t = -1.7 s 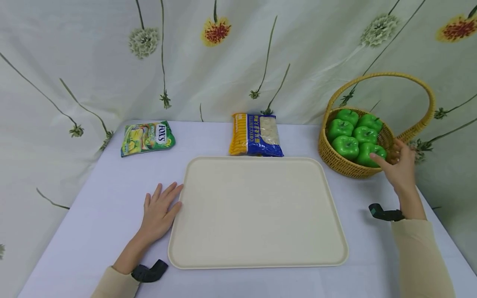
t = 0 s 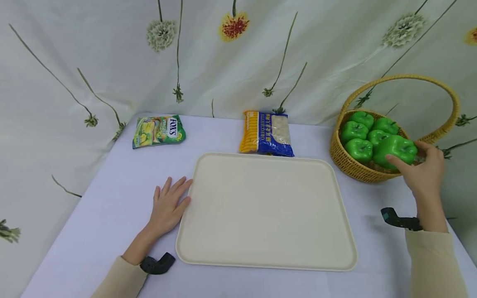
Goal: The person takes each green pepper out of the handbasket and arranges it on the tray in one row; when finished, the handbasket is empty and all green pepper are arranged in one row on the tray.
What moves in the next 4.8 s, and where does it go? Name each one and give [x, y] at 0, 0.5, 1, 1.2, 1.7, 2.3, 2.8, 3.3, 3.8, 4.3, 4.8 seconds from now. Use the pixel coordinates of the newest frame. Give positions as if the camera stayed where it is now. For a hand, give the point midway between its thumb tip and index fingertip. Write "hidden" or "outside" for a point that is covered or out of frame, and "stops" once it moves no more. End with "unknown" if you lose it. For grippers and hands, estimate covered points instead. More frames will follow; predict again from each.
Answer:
green bell pepper: [394, 152] [352, 154] [267, 163] [238, 166] [203, 170] [198, 175] stops
right hand: [391, 148] [346, 151] [260, 159] [228, 162] [192, 168] [189, 175] [188, 176] [189, 175] [210, 169] [289, 161] [352, 146]

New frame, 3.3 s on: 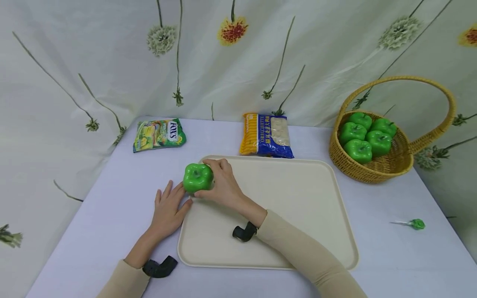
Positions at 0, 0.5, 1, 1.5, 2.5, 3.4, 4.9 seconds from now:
green bell pepper: [358, 151] [358, 151] [358, 151] [358, 151] [358, 151] [358, 150] [335, 149]
right hand: [190, 177] [211, 171] [289, 162] [351, 146] [356, 143] [351, 145] [330, 144]

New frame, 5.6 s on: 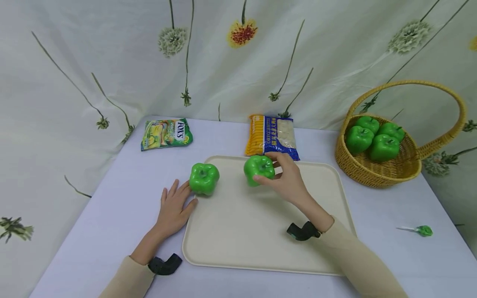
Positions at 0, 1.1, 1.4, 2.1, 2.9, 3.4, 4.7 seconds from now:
green bell pepper: [259, 170] [237, 180] [235, 181] stops
right hand: [251, 165] [229, 179] [229, 181] [228, 181] [228, 182] [233, 180] [387, 139]

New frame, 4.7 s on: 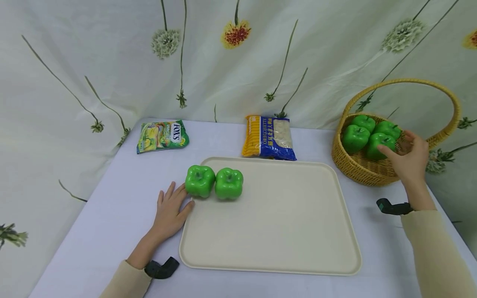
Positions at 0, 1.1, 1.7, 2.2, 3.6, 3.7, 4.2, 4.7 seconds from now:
green bell pepper: [382, 146] [381, 146] [381, 145] [384, 145] [327, 161] [314, 164] [274, 177] [266, 184]
right hand: [382, 137] [379, 140] [377, 141] [382, 142] [321, 158] [308, 161] [267, 175] [258, 182]

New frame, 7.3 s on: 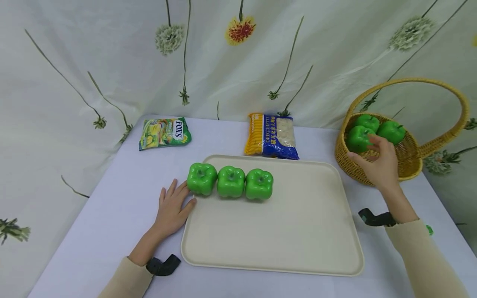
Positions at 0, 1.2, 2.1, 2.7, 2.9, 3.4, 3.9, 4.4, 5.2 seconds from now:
green bell pepper: [360, 138] [361, 139] [362, 140] [372, 138] [378, 139] [369, 148] [324, 168] [296, 185] [292, 188]
right hand: [347, 145] [361, 132] [359, 134] [373, 134] [377, 134] [368, 145] [321, 166] [291, 182] [283, 185]

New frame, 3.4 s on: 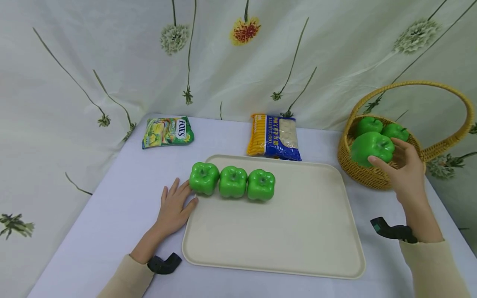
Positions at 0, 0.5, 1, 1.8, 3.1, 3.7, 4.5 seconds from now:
green bell pepper: [372, 150] [327, 170] [298, 186] [294, 189] stops
right hand: [371, 147] [324, 168] [293, 183] [285, 186] [296, 177] [364, 148] [392, 132]

